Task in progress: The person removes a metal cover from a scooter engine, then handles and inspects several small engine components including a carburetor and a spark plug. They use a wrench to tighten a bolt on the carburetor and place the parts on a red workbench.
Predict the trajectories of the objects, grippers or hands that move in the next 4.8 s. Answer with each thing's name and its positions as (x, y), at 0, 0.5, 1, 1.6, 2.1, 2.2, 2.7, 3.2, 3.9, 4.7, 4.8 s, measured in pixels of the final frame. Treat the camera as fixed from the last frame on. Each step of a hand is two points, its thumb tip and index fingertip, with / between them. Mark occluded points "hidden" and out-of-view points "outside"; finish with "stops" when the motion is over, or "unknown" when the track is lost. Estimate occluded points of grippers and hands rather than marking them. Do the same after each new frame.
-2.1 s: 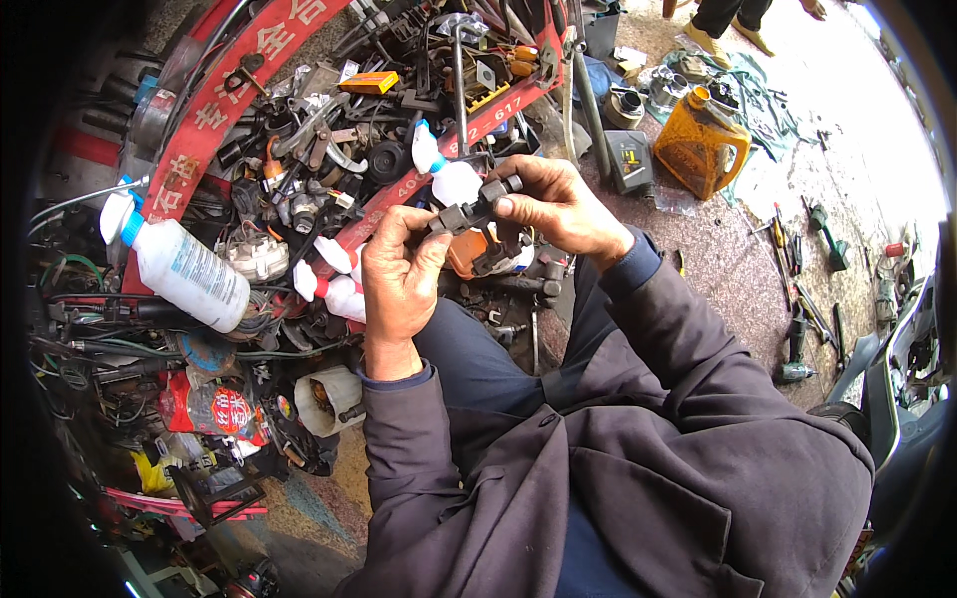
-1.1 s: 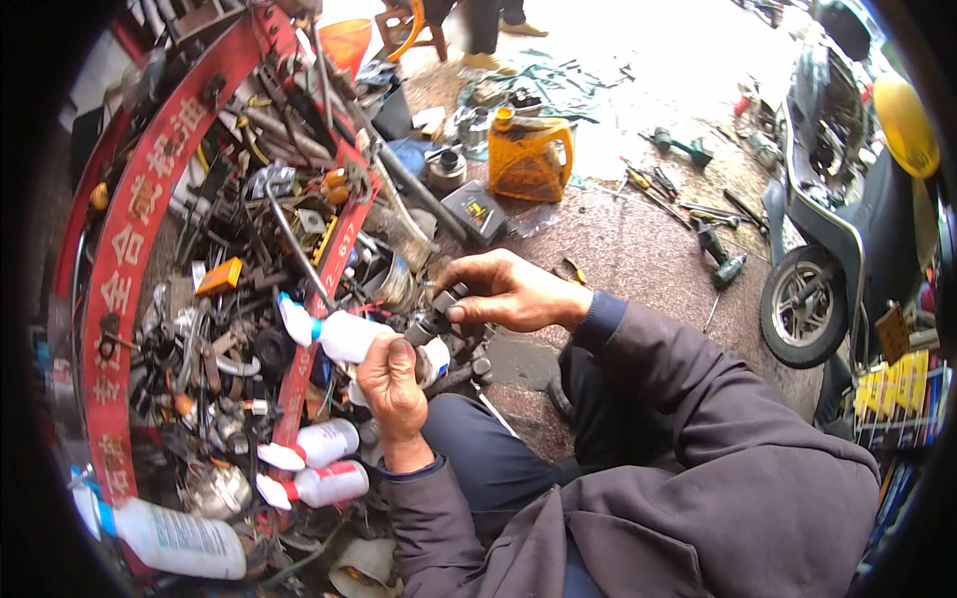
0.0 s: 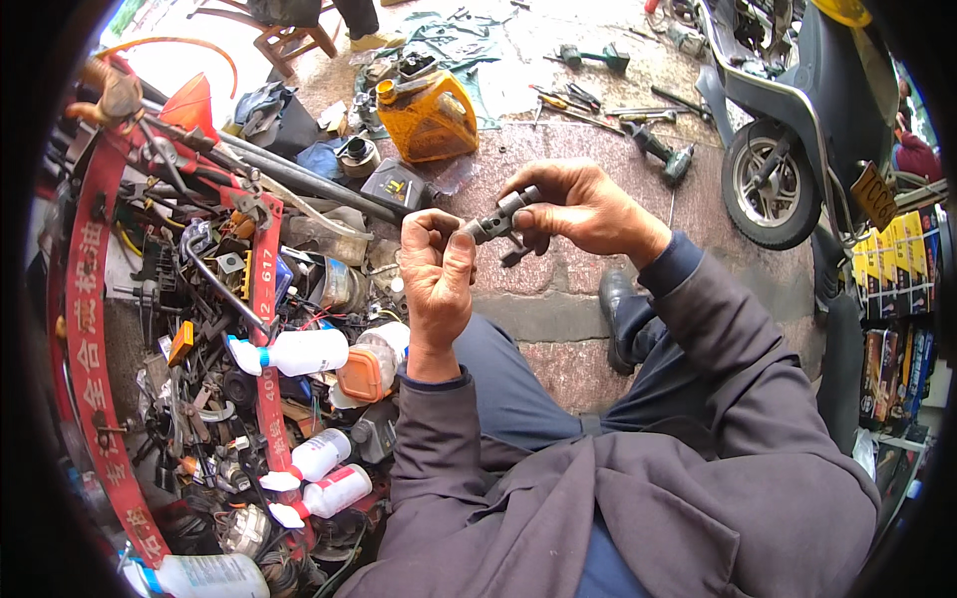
metal chain breaker tool with handle: (495, 224) (524, 213) (539, 207) (546, 204) (518, 194) (519, 196) (537, 221) stops
threaded metal bolt with push pin: (529, 194) (561, 182) (574, 178) (574, 171) (535, 161) (539, 167) hidden hidden hidden hidden hidden
left hand: (458, 231)/(457, 228) (480, 215)/(491, 240) (509, 212)/(503, 200) (543, 228)/(535, 196) (478, 191)/(503, 181) (478, 190)/(509, 181) (503, 194)/(546, 182) (507, 193)/(545, 189) (514, 196)/(545, 197) stops
right hand: (515, 217)/(503, 202) (548, 203)/(534, 190) (560, 199)/(547, 188) (567, 191)/(549, 184) (570, 167)/(559, 156) (563, 181)/(557, 156) (549, 219)/(548, 202) (550, 221)/(553, 206) (552, 228)/(550, 211) (555, 218)/(548, 205) (557, 216)/(548, 204)

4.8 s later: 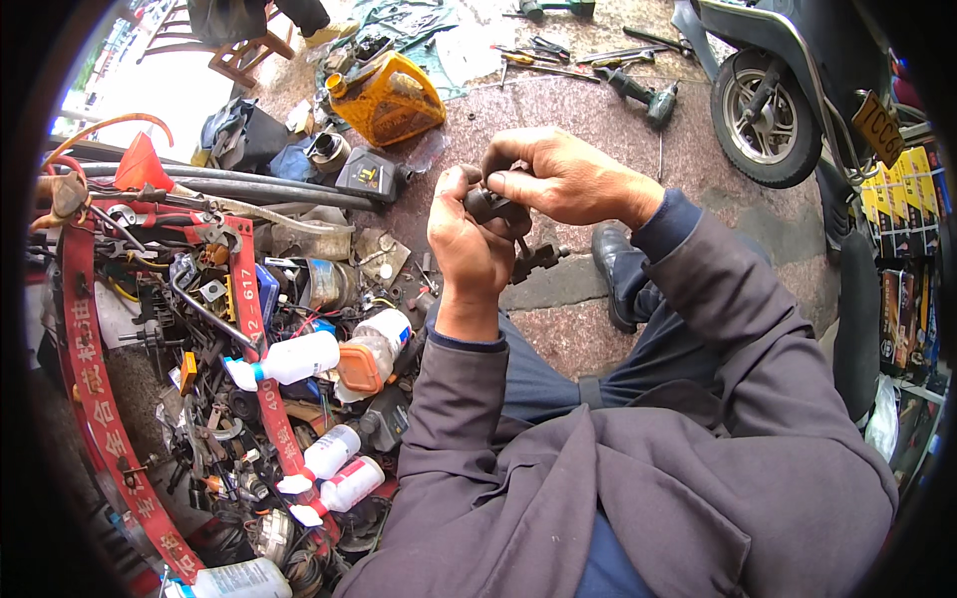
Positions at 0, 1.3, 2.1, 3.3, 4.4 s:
metal chain breaker tool with handle: (483, 202) (471, 183) (461, 162) (463, 153) (467, 164)
left hand: (447, 172)/(484, 170) (421, 178)/(453, 170) (424, 185)/(435, 145) (477, 165)/(452, 142) (478, 176)/(458, 155)
right hand: (497, 190)/(490, 177) (496, 225)/(491, 195) (502, 180)/(489, 172) (503, 130)/(504, 148) (498, 133)/(511, 162)

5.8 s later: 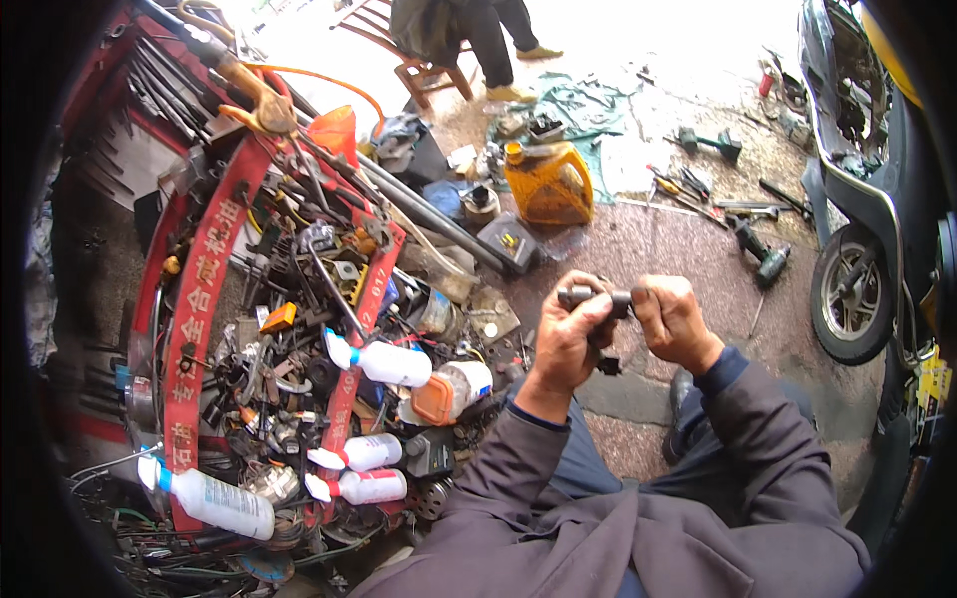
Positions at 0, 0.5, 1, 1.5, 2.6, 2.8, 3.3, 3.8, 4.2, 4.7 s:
metal chain breaker tool with handle: (598, 300) (591, 294) (591, 287) (588, 289) (585, 287) (585, 286) (588, 287) (595, 292) (589, 298) (606, 329)
threaded metal bolt with push pin: hidden hidden (628, 285) (624, 289) (623, 289) (623, 288) (621, 288) (636, 293) (641, 305) (647, 316)
left hand: (602, 299)/(597, 293) (600, 304)/(591, 282) (597, 298)/(595, 277) (598, 302)/(591, 279) (593, 301)/(591, 281) (593, 296)/(591, 278) (591, 292)/(591, 278) (601, 291)/(598, 277) (578, 285)/(588, 282) (632, 313)/(633, 297)
right hand: (634, 292)/(641, 306) (627, 263)/(640, 309) (623, 286)/(629, 297) (625, 279)/(633, 312) (621, 283)/(628, 301) (617, 297)/(620, 291) (621, 295)/(620, 293) (628, 291)/(626, 279) (653, 266)/(627, 287) (653, 262)/(621, 279)

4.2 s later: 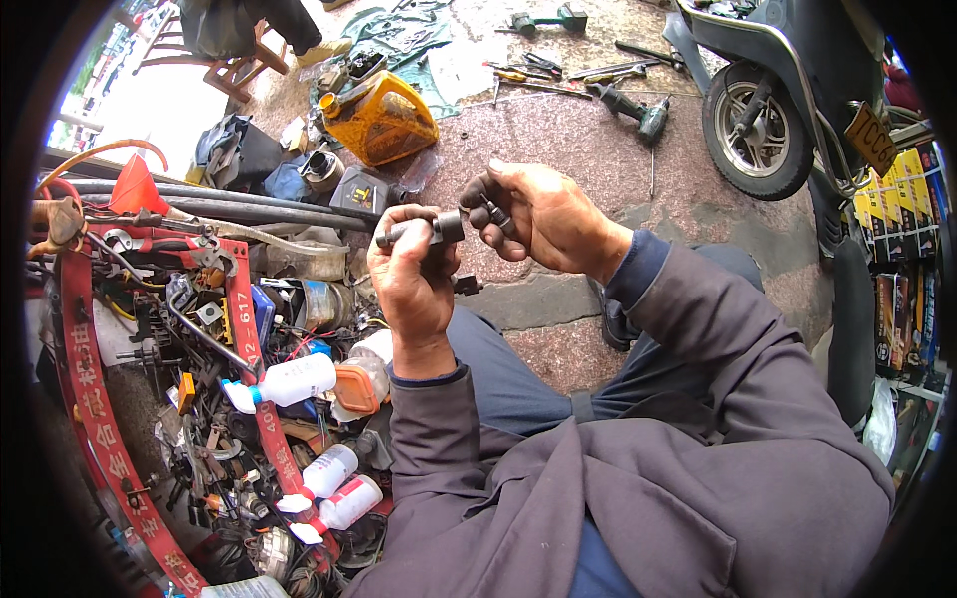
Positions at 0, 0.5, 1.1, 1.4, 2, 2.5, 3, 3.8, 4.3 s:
metal chain breaker tool with handle: (431, 232) (466, 259) (455, 257) (461, 257) (439, 265) (421, 247) (425, 242) (430, 241) (413, 254)
threaded metal bolt with push pin: (498, 215) (507, 227) (483, 223) (489, 229) (466, 229) (467, 221) stops
left hand: (409, 224)/(423, 214) (490, 229)/(484, 210) (474, 227)/(471, 227) (488, 232)/(482, 231) (458, 235)/(453, 230) (369, 234)/(397, 230) (364, 235)/(399, 229) (373, 236)/(407, 231) (423, 242)/(414, 237)
right hand: (495, 164)/(472, 201) (485, 162)/(461, 195) (487, 225)/(474, 218) (496, 225)/(489, 230) (481, 233)/(460, 221) (485, 224)/(469, 215) (482, 232)/(466, 222) (470, 222)/(484, 246) (455, 231)/(465, 233)

